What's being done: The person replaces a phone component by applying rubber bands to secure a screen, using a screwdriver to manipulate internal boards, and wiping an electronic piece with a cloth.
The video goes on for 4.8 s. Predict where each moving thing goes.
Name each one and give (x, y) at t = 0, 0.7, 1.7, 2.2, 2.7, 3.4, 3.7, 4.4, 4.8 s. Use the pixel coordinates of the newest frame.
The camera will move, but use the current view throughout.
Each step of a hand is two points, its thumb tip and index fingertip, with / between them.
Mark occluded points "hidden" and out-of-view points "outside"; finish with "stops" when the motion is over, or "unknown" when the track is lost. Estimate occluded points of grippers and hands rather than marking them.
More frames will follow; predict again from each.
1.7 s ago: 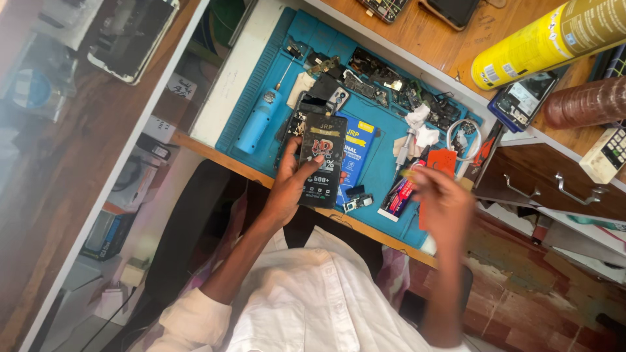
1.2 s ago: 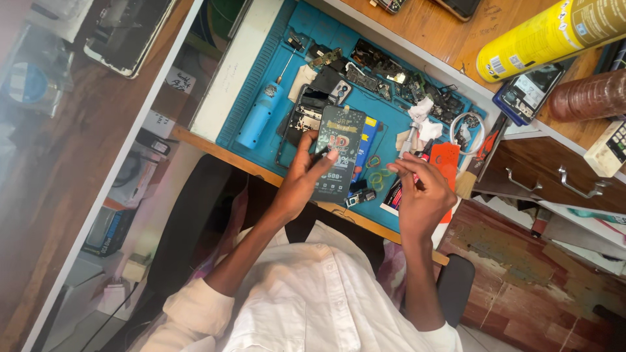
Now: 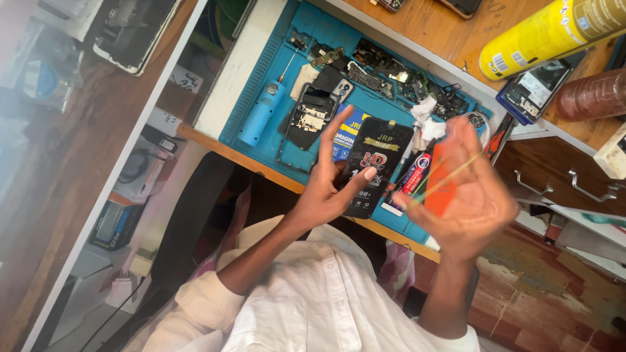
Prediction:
black phone with printed screen film: (374, 167) (372, 187) (350, 169) (331, 158) (333, 165) (336, 167) (324, 142) (345, 215) (339, 201)
yellow-green rubber band: (448, 178) (400, 183) (353, 173) (332, 158) (342, 150) (336, 167) (328, 129) (361, 209) (356, 199)
yellow-green rubber band: hidden hidden hidden hidden (373, 181) (374, 167) (358, 178) (404, 209) (402, 210)
left hand: (370, 175)/(359, 124) (371, 196)/(373, 164) (353, 156)/(360, 147) (326, 129)/(333, 129) (330, 157)/(319, 137) (366, 173)/(355, 146) (345, 166)/(338, 159) (357, 225)/(371, 160) (358, 200)/(345, 132)
right hand: (394, 198)/(452, 127) (372, 210)/(391, 137) (350, 232)/(341, 215) (382, 192)/(380, 173) (376, 182)/(376, 173) (382, 163)/(387, 163) (378, 192)/(366, 190) (391, 246)/(385, 167) (479, 267)/(430, 255)

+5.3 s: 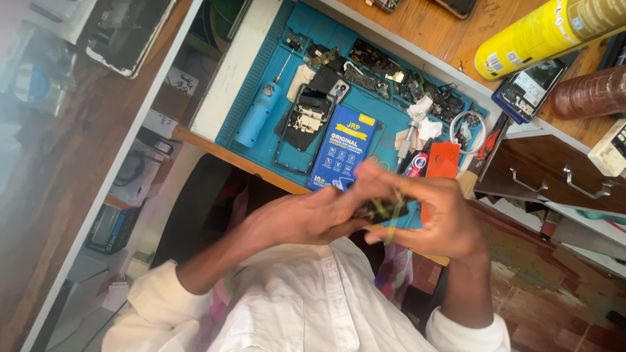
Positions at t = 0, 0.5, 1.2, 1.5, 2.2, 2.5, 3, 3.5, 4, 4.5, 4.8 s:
black phone with printed screen film: (367, 210) (333, 188) (330, 165) (320, 146) (325, 138) (325, 133) (348, 147) (361, 203) (334, 205) (363, 194) (329, 210)
yellow-green rubber band: (351, 186) (346, 176) (333, 148) (323, 136) (329, 132) (334, 136) (348, 146) (347, 170) (347, 192) hidden hidden
yellow-green rubber band: (394, 217) (354, 171) (332, 142) (321, 125) (326, 120) (327, 107) (342, 123) (320, 181) (301, 234) (294, 230) (290, 227)
yellow-green rubber band: hidden (372, 192) (370, 183) (347, 169) (360, 172) (399, 178) (379, 186) (368, 208) (398, 225) (376, 197) (361, 197)
left hand: (365, 226)/(378, 202) (348, 191)/(343, 133) (356, 199)/(353, 173) (347, 170)/(342, 167) (347, 162)/(340, 161) (345, 156)/(343, 155) (360, 174)/(319, 115) (341, 209)/(398, 175) (349, 189)/(363, 165) (343, 207)/(389, 150) (340, 217)/(388, 153)
right hand: (375, 237)/(379, 163) (409, 162)/(406, 147) (377, 190)/(378, 185) (382, 187)/(371, 191) (377, 192)/(370, 182) (463, 210)/(460, 158) (360, 188)/(375, 151) (363, 219)/(366, 191) (479, 296)/(425, 280) (365, 212)/(366, 160) (366, 212)/(356, 190)

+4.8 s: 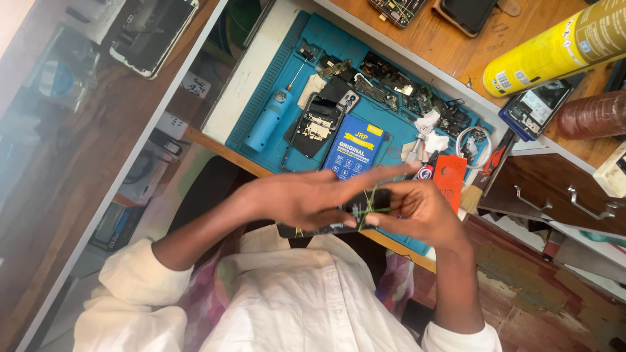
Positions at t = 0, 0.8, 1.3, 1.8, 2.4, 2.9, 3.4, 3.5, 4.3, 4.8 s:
black phone with printed screen film: (337, 217) (333, 173) (331, 175) (355, 156) (351, 200) (350, 232) (359, 208) (356, 188) (361, 231) (357, 206)
yellow-green rubber band: hidden (334, 174) (346, 160) (357, 148) hidden hidden (367, 200) stops
yellow-green rubber band: (299, 232) (309, 201) (310, 205) (317, 216) (325, 230) (323, 230) (321, 231) (321, 218) (317, 245) (324, 211)
yellow-green rubber band: (370, 205) (356, 152) (350, 157) (361, 142) (382, 180) (381, 225) (388, 196) (390, 200) (400, 225) (393, 205)
yellow-green rubber band: hidden (382, 172) (396, 177) (365, 186) (428, 224) (370, 224) (375, 249) (380, 230) (378, 215) (369, 205)
left hand: (348, 224)/(397, 163) (334, 154)/(345, 119) (339, 168)/(353, 147) (361, 186)/(354, 179) (353, 215)/(365, 189) (342, 243)/(374, 199) (345, 202)/(346, 185) (338, 182)/(340, 170) (358, 218)/(369, 205) (363, 180)/(365, 181)
right hand: (373, 221)/(364, 199) (386, 179)/(389, 173) (396, 180)/(398, 168) (371, 188)/(369, 168) (427, 258)/(432, 182) (360, 243)/(353, 202) (382, 290)/(364, 267) (409, 296)/(387, 283) (373, 228)/(369, 194) (426, 184)/(409, 181)

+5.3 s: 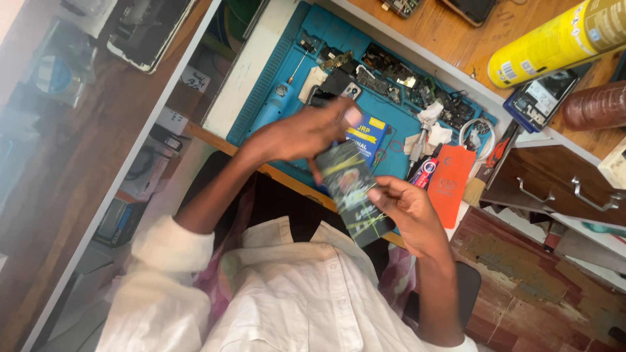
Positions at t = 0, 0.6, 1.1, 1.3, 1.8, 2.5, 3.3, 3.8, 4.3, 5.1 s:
black phone with printed screen film: (354, 192) (360, 152) (353, 148) (369, 151) (345, 115) (311, 100) stops
yellow-green rubber band: (342, 166) (367, 128) (362, 127) (375, 128) (357, 92) (319, 75) hidden hidden hidden hidden
yellow-green rubber band: (367, 223) (364, 200) (362, 183) (361, 177) (337, 155) (304, 125) stops
yellow-green rubber band: (358, 200) hidden hidden hidden hidden (308, 110) hidden hidden hidden hidden
blue JRP box: (366, 140) (366, 140) (329, 178) (354, 167) (330, 134) (300, 122) stops
black phone frame with silver patch: (323, 100) (320, 120) (323, 121) (326, 118) (316, 99) hidden hidden hidden hidden hidden
blue electric screwdriver: (272, 108) (272, 108) (272, 108) (272, 108) (282, 98) (273, 93) (323, 21) (334, 1) outside outside
open phone with exposed circuits: (402, 7) (402, 7) (402, 7) (402, 7) (402, 7) (402, 7) (402, 7) outside outside (491, 58)
left hand: (351, 121)/(352, 119) (294, 159)/(308, 133) (296, 137)/(305, 116) (301, 128)/(305, 112) (300, 114)/(299, 100) (277, 102)/(278, 74) (332, 35)/outside (344, 16)/outside outside outside
right hand: (374, 194)/(367, 181) (356, 165)/(383, 151) (360, 158)/(375, 143) (381, 155)/(388, 145) (357, 121)/(366, 113) (321, 110)/(336, 94) (379, 30)/outside (369, 27)/outside outside (481, 100)/(510, 71)

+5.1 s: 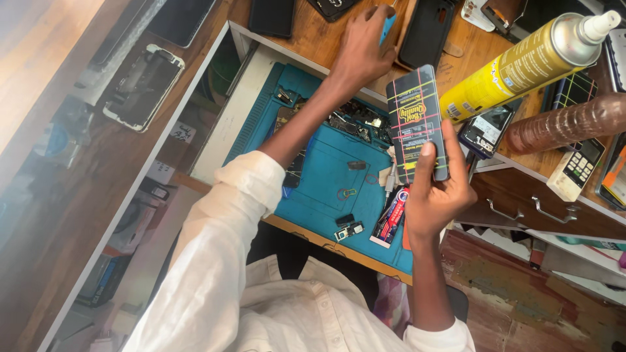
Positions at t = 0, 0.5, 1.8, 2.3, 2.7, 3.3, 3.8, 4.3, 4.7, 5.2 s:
blue electric screwdriver: (387, 27) (362, 49) stops
open phone with exposed circuits: (417, 124) (326, 194) (213, 171) (211, 163) (211, 162) (214, 166) (204, 166) (208, 176) (215, 178) (261, 185)
small black and silver phone module: (349, 232) (349, 232) (319, 106) (302, 107) stops
black phone back cover with parts: (333, 8) (333, 8) (333, 8) (333, 8) (341, 10) (355, 17) (304, 26) (307, 54) (311, 124) (345, 130)
left hand: (389, 47)/(387, 9) (335, 145)/(361, 139) (221, 173)/(231, 152) (227, 169)/(237, 152) (227, 168)/(236, 149) (226, 169)/(239, 150) (231, 167)/(247, 146) (220, 170)/(254, 148) (221, 168)/(255, 149) (265, 171)/(282, 151)
right hand: (428, 146)/(447, 122) (373, 217)/(359, 202) (323, 115)/(323, 108) (311, 55)/(319, 43) (294, 32)/(312, 6) (318, 5)/outside (297, 45)/(322, 6) (289, 82)/(324, 38) (306, 148)/(329, 87) (350, 164)/(359, 103)

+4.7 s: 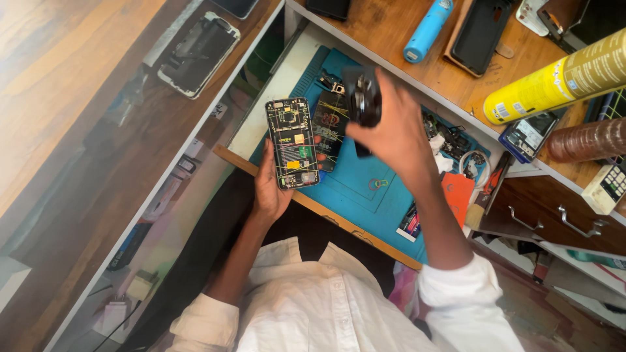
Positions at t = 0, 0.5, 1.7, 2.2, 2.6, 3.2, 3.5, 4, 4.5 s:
open phone with exposed circuits: (292, 143) (325, 153) (371, 193) (374, 207) (376, 203) (385, 227) (382, 232) (368, 193) (364, 191)
black phone back cover with parts: (363, 106) (391, 117) (409, 120) stops
yellow-green rubber band: hidden hidden hidden (387, 177) (387, 184) (422, 194) (451, 196) (395, 199) (377, 199)
left hand: (266, 141)/(300, 126) (310, 149)/(327, 131) (341, 172)/(382, 174) (365, 185)/(384, 162) (374, 188)/(388, 164) (379, 206)/(405, 198) (370, 196)/(408, 218) (351, 167)/(393, 184) (362, 169)/(368, 150)
right hand: (352, 130)/(384, 70) (387, 153)/(408, 91) (416, 169)/(421, 155) (393, 183)/(400, 176) (391, 194)/(394, 191) (450, 188)/(441, 209) (468, 187)/(446, 184) (377, 199)/(385, 199) (372, 212)/(381, 208)

